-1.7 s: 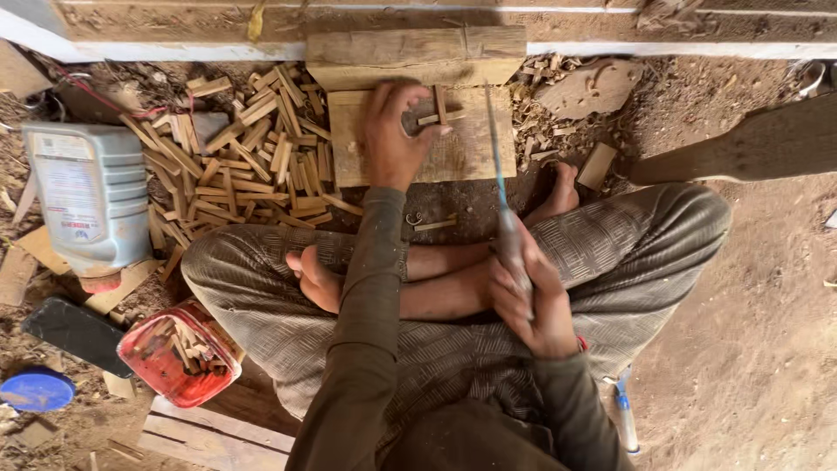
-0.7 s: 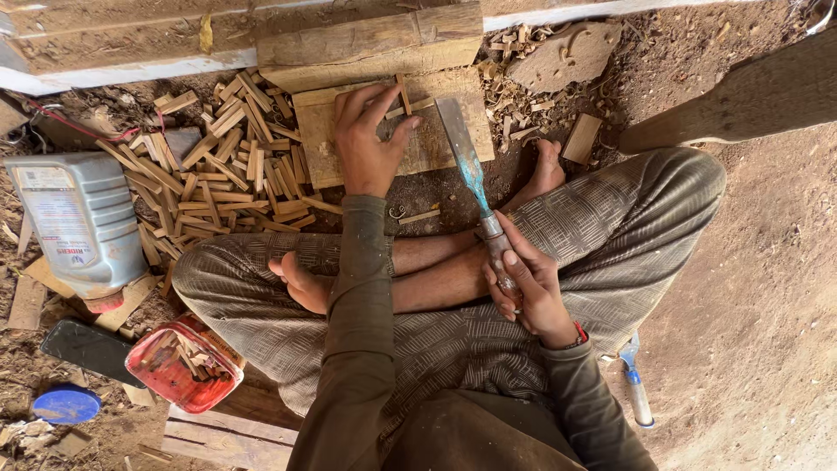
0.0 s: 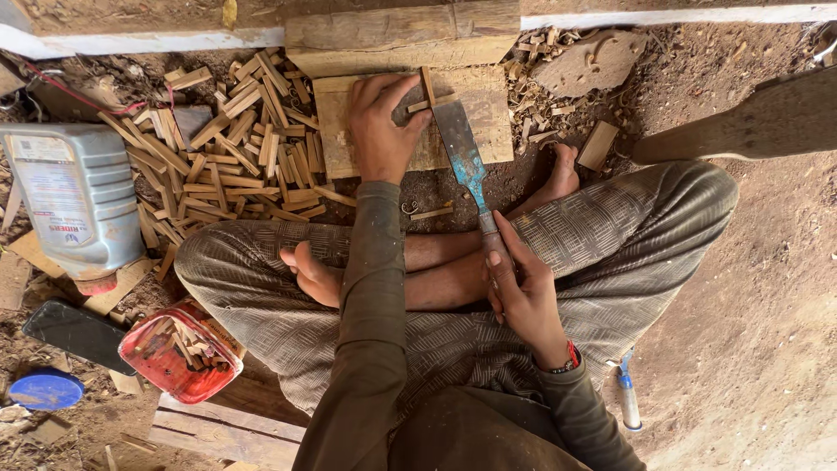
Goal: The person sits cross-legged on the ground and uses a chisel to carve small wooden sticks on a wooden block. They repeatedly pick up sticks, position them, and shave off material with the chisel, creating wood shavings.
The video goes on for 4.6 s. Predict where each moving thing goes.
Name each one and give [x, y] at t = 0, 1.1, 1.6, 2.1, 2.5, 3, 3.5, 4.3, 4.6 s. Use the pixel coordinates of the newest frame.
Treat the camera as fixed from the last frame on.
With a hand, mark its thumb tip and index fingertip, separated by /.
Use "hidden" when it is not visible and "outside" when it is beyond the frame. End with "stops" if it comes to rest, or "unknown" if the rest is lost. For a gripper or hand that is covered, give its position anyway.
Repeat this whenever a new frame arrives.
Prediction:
wide chisel with blue-painted blade: [481, 205] [469, 199] [478, 201] [492, 208] [495, 204] [482, 204] [481, 205] [472, 203] [457, 175]
left hand: [430, 118]/[414, 80] [427, 114]/[412, 82] [427, 113]/[407, 81] [429, 110]/[422, 91] [433, 115]/[419, 100] [428, 115]/[421, 93] [428, 113]/[414, 87] [423, 105]/[408, 79] [423, 108]/[407, 81]
right hand: [492, 255]/[494, 215] [474, 245]/[482, 201] [499, 243]/[487, 198] [518, 253]/[503, 212] [521, 252]/[507, 210] [495, 257]/[494, 214] [491, 255]/[493, 214] [478, 246]/[486, 205] [460, 218]/[469, 179]

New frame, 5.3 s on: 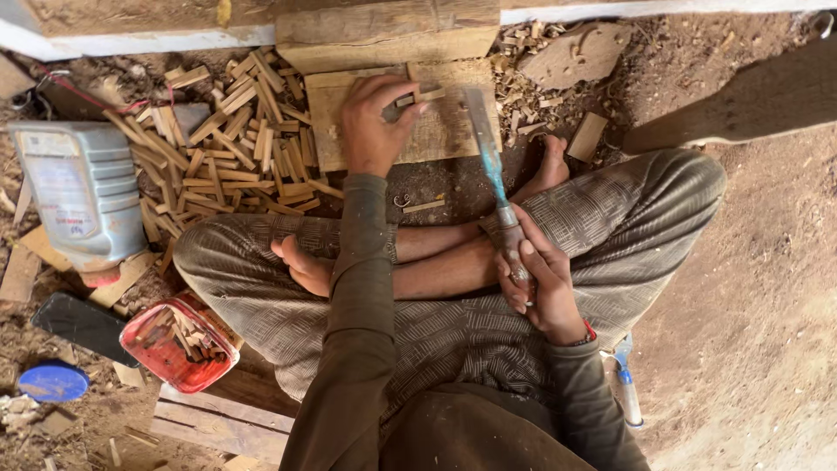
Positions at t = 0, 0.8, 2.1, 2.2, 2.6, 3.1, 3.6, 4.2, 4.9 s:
wide chisel with blue-painted blade: [501, 196] [498, 198] [496, 198] [496, 196] [495, 195] [490, 195] [471, 195] [459, 193] [458, 200]
left hand: [423, 106]/[413, 88] [413, 106]/[403, 88] [425, 102]/[408, 103] [425, 103]/[409, 102] [413, 113]/[404, 103] [423, 112]/[402, 92] [417, 111]/[399, 86] stops
right hand: [525, 245]/[513, 208] [521, 243]/[510, 205] [520, 242]/[509, 205] [521, 242]/[509, 204] [521, 240]/[508, 203] [509, 242]/[503, 204] [482, 247]/[485, 205] [464, 238]/[472, 201] [466, 244]/[471, 206]

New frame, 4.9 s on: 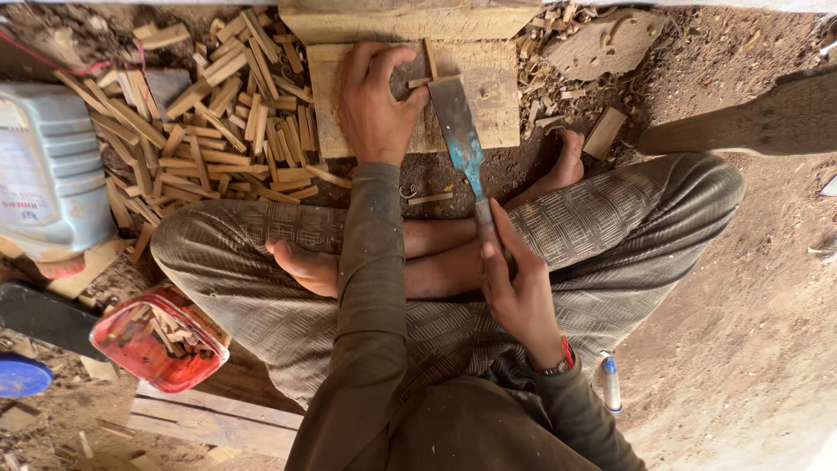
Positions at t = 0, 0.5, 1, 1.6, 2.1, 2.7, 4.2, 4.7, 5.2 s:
wide chisel with blue-painted blade: [477, 192] [472, 181] [504, 169] [529, 195] [529, 201] [527, 196] stops
small brown wooden stick: [430, 62] [429, 52] [432, 59] [419, 76] [427, 81] [428, 97] [404, 75] [421, 65] [422, 67]
left hand: [427, 84]/[409, 59] [423, 81]/[406, 54] [436, 84]/[419, 67] [402, 101]/[394, 85] [425, 101]/[416, 96] [418, 86]/[424, 77] [404, 97]/[397, 102] [429, 84]/[421, 91] [432, 90]/[411, 77]
right hand: [486, 241]/[491, 199] [477, 228]/[483, 184] [517, 228]/[513, 184] [547, 252]/[538, 205] [545, 255]/[539, 208] [544, 251]/[536, 205] stops

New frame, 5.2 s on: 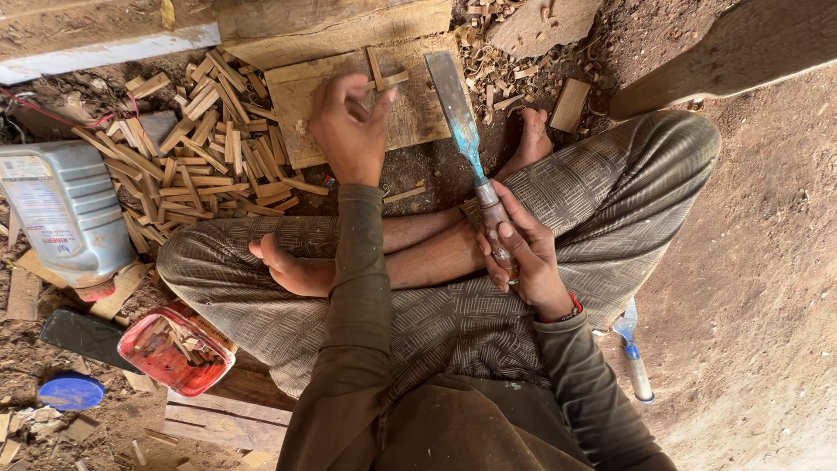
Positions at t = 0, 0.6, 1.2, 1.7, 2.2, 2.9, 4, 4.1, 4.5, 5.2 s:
wide chisel with blue-painted blade: [479, 173] [460, 178] [433, 182] [426, 173] [419, 166] [463, 180] [469, 180] [463, 175] [446, 178] [423, 154]
small brown wooden stick: [375, 69] [383, 64] [381, 61] [380, 59] [374, 61] [385, 84] [391, 69] stops
left hand: [389, 90]/[367, 81] [392, 92]/[368, 61] [386, 88]/[365, 60] [385, 89]/[362, 60] [383, 91]/[362, 65] [368, 71]/[356, 54] [401, 88]/[377, 56] [401, 85]/[375, 53] [394, 82]/[376, 54] [394, 85]/[368, 57]
right hand: [505, 226]/[493, 183] [473, 234]/[477, 190] [445, 231]/[450, 189] [434, 219]/[439, 177] [439, 205]/[427, 166] [493, 228]/[477, 186] [482, 229]/[481, 185] [477, 230]/[479, 186] [459, 228]/[462, 186] [437, 197]/[440, 159]

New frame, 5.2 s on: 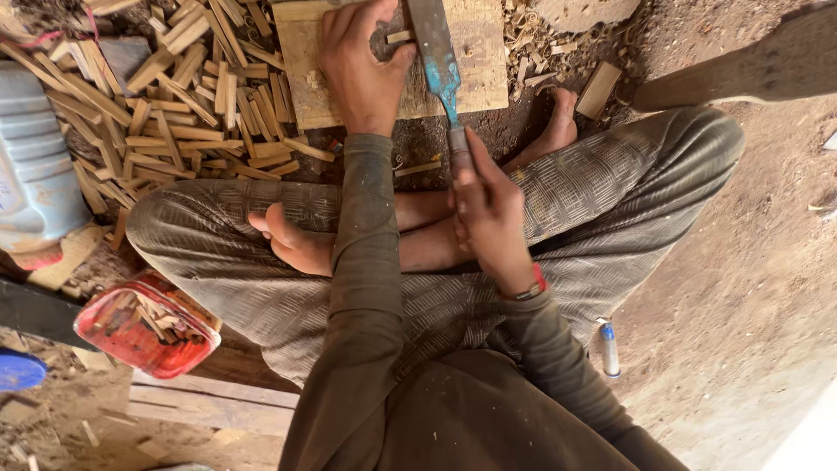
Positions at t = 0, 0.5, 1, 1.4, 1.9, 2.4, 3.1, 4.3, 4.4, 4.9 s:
wide chisel with blue-painted blade: [454, 123] [501, 152] [491, 152] [484, 155] [485, 155] [478, 155] [469, 155] [450, 125] [475, 139] [507, 167]
small brown wooden stick: [417, 17] [416, 17] [419, 20] [421, 12] [418, 12] [418, 13] [417, 12] [400, 10] [411, 18] [413, 14]
thin pale wooden strip: [400, 37] [400, 37] [400, 37] [426, 34] [419, 35] stops
left hand: [414, 43]/[391, 5] [430, 43]/[415, 21] [425, 43]/[412, 23] [413, 41]/[408, 8] [419, 43]/[406, 4] [417, 40]/[403, 2] [413, 40]/[398, 4] [408, 38]/outside [416, 42]/[392, 6] [421, 38]/[405, 17]
right hand: [468, 173]/[468, 131] [519, 206]/[513, 160] [506, 209]/[505, 164] [499, 209]/[498, 163] [500, 209]/[500, 164] [491, 209]/[493, 164] [478, 210]/[484, 165] [468, 181]/[459, 132] [497, 193]/[478, 147] [520, 226]/[519, 176]

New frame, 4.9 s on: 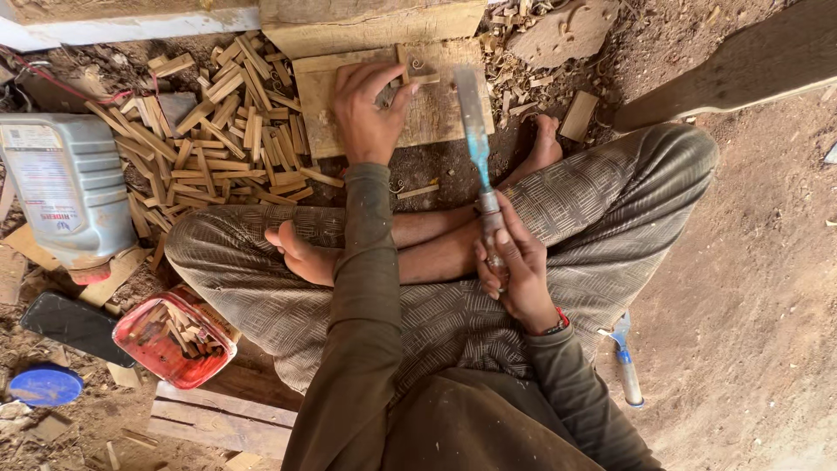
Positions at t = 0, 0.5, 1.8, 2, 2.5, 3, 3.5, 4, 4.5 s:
wide chisel with blue-painted blade: [485, 183] [465, 177] [433, 157] [430, 153] [494, 186] [477, 181] [474, 176] [467, 176] [462, 172]
small brown wooden stick: [403, 64] [402, 63] [399, 56] [391, 45] [402, 63] [407, 60] stops
left hand: [411, 82]/[397, 67] [408, 87]/[389, 62] [396, 79]/[381, 58] [390, 77]/[376, 55] [407, 79]/[397, 68] [413, 87]/[395, 78] [411, 87]/[401, 77] [409, 86]/[397, 65] [407, 84]/[393, 61]
right hand: [499, 234]/[497, 191] [477, 227]/[478, 186] [440, 194]/[444, 159] [444, 202]/[444, 159] [514, 235]/[501, 193] [494, 227]/[487, 188] [489, 224]/[485, 184] [480, 224]/[480, 183] [471, 216]/[475, 176]

